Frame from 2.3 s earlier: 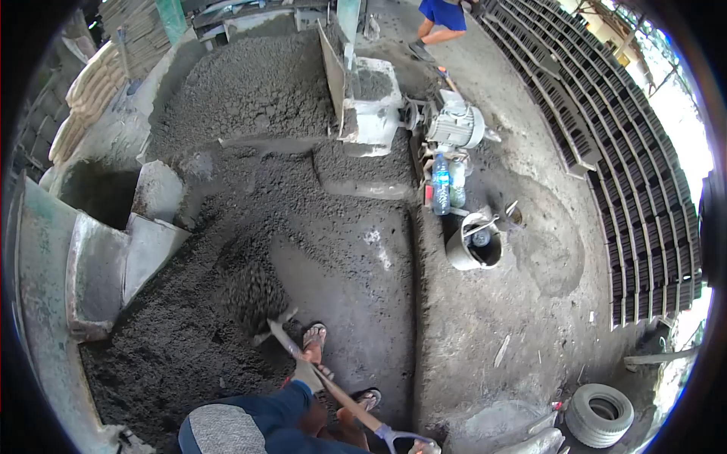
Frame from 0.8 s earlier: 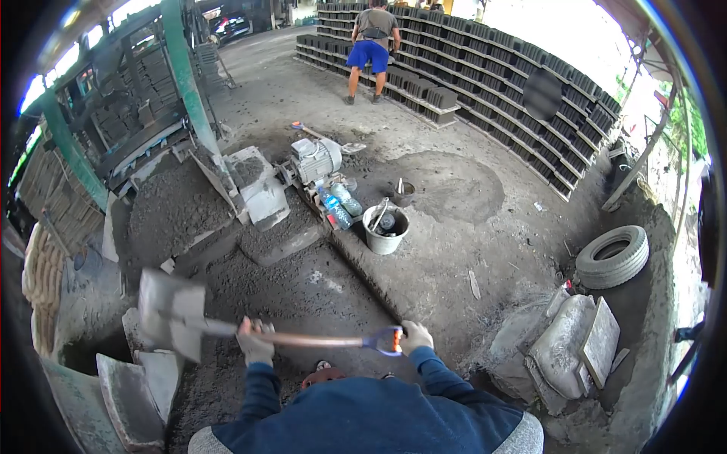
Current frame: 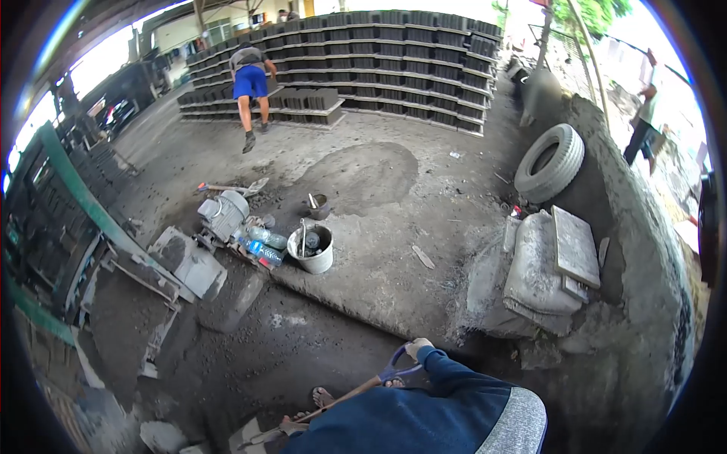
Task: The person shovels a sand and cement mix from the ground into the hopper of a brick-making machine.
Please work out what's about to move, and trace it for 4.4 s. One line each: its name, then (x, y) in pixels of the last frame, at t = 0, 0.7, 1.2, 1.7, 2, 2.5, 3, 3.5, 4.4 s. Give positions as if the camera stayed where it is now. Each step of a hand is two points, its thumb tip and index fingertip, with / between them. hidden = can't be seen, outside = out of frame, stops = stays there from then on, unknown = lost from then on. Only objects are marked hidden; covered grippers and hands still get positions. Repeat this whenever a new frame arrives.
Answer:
shovel with wooden shaft and blue grip: (318, 412) (300, 391) (317, 397) (319, 410) (328, 417) (344, 425) (349, 424) (347, 421) (332, 437)
left hand: (283, 416)/(293, 418) (246, 391)/(256, 392) (250, 394)/(260, 395) (258, 424)/(268, 422) (277, 432)/(287, 430) (292, 422)/(303, 422) (299, 409)/(310, 411) (295, 422)/(307, 425) (299, 453)/(306, 453)
right hand: (405, 349)/(410, 351) (365, 361)/(371, 363) (372, 366)/(377, 372) (376, 368)/(383, 367) (385, 363)/(386, 358) (397, 358)/(401, 360) (414, 382)/(421, 382) (409, 367)/(416, 375) (390, 367)/(397, 361)

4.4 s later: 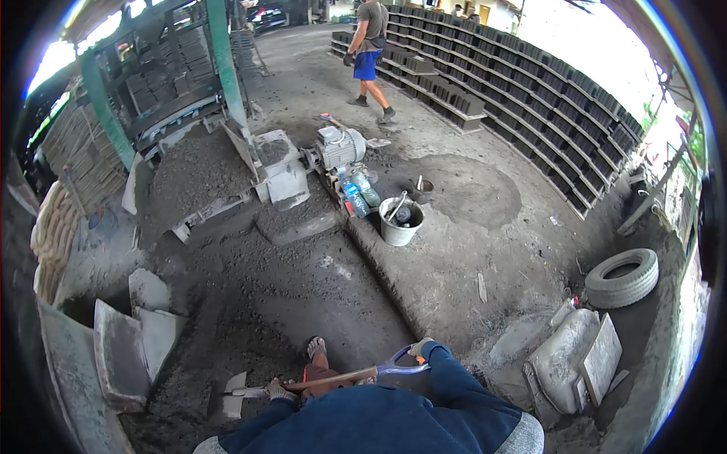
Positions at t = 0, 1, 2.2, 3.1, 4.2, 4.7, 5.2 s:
shovel with wooden shaft and blue grip: (312, 384) (315, 389) (308, 392) (270, 274) (247, 264) (247, 256) (249, 245)
left hand: (271, 378)/(277, 382) (278, 379)/(285, 384) (278, 382)/(285, 387) (256, 246)/(257, 251) (222, 213)/(231, 229) (233, 216)/(237, 230) (241, 211)/(239, 217)
right hand: (407, 355)/(415, 355) (416, 374)/(421, 375) (422, 362)/(424, 362) (399, 353)/(396, 352) (344, 360)/(337, 364) (352, 345)/(344, 355) (365, 323)/(358, 336)

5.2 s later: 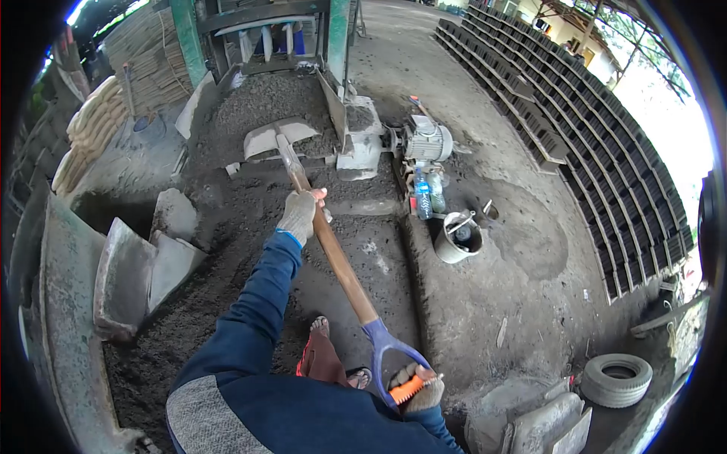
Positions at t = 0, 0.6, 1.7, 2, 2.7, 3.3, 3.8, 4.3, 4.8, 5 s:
shovel with wooden shaft and blue grip: (326, 238) (304, 163) (352, 279) (349, 268) (343, 258) (342, 267) (304, 160) (338, 140) (380, 125) (294, 76)
left hand: (324, 189)/(318, 194) (303, 133)/(302, 136) (362, 251)/(357, 258) (349, 222)/(344, 228) (344, 226)/(342, 232) (322, 217)/(344, 238) (294, 114)/(305, 128) (310, 98)/(323, 116) (334, 125)/(374, 131) (270, 113)/(305, 104)
right hand: (424, 369)/(410, 376) (377, 258)/(367, 269) (423, 419)/(421, 419) (426, 407)/(420, 407) (421, 404)/(415, 405) (419, 408)/(405, 409) (353, 264)/(343, 269) (491, 257)/(485, 262) (637, 68)/(642, 68) unknown

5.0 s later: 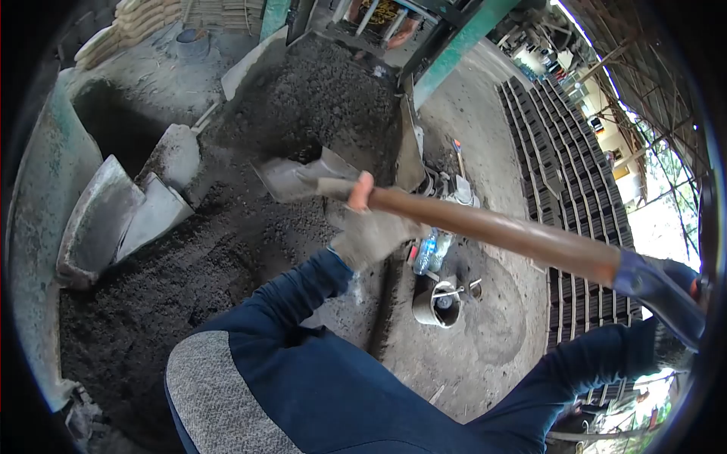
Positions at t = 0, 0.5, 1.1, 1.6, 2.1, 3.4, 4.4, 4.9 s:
shovel with wooden shaft and blue grip: (460, 219) (373, 150) (311, 305) (295, 206) (331, 230) (313, 285) (328, 275) (314, 262)
left hand: (365, 174)/(415, 196) (348, 105)/(349, 114) (334, 296)/(333, 300) (285, 186)/(289, 189) (306, 195)/(309, 200) (312, 275)/(311, 282) (322, 291)/(317, 301) (305, 285)/(295, 289)

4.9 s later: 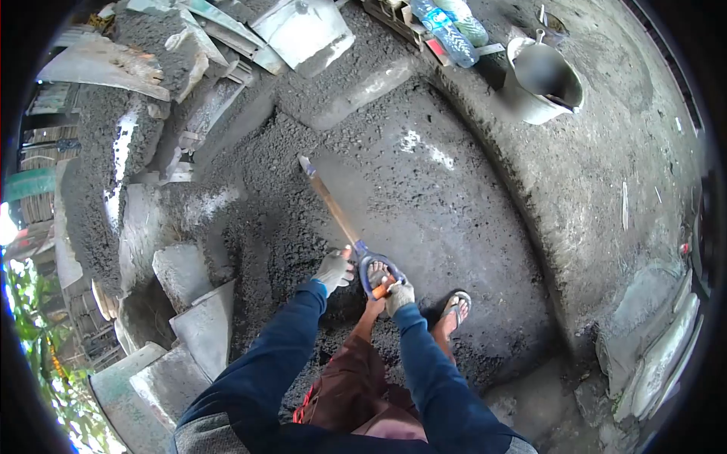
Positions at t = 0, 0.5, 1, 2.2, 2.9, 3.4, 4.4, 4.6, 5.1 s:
shovel with wooden shaft and blue grip: (333, 207) (395, 290) (438, 363) (316, 178) (317, 276) (307, 229) (438, 360) (405, 378) (429, 368)
left hand: (349, 246)/(351, 256) (409, 280)/(405, 280) (474, 390)/(468, 386) (329, 159)/(327, 169) (336, 309)/(343, 329) (323, 267)/(322, 277) (464, 367)/(462, 363) (445, 420)/(445, 424) (448, 364)/(447, 367)
right hand: (387, 280)/(390, 270) (456, 373)/(456, 374) (506, 426)/(505, 425) (376, 249)/(376, 242) (353, 362)/(357, 353) (344, 296)/(343, 288) (518, 438)/(517, 437) (517, 431)/(514, 430) (507, 442)/(507, 440)

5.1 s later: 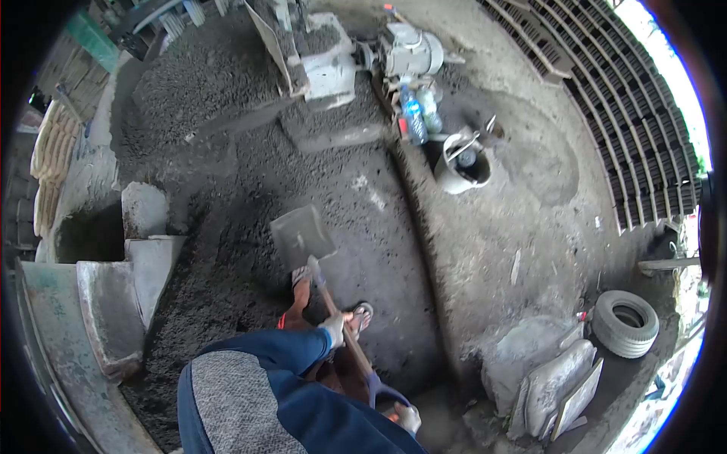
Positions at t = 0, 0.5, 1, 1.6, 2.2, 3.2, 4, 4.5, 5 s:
shovel with wooden shaft and blue grip: (337, 320) (291, 208) (299, 203) (353, 320) (289, 278) (293, 359) (330, 230) (276, 322) (308, 321)
left hand: (353, 316)/(351, 320) (289, 234)/(292, 241) (253, 284)/(253, 290) (367, 319)/(366, 321) (296, 267)/(301, 278) (262, 382)/(272, 378) (306, 228)/(308, 227) (259, 317)/(261, 320) (300, 307)/(303, 309)
right hand: (398, 408)/(398, 408) (308, 249)/(305, 248) (328, 264)/(329, 260) (411, 391)/(413, 391) (431, 329)/(432, 326) (348, 216)/(339, 216) (465, 149)/(467, 144) (352, 267)/(354, 265) (448, 282)/(449, 284)

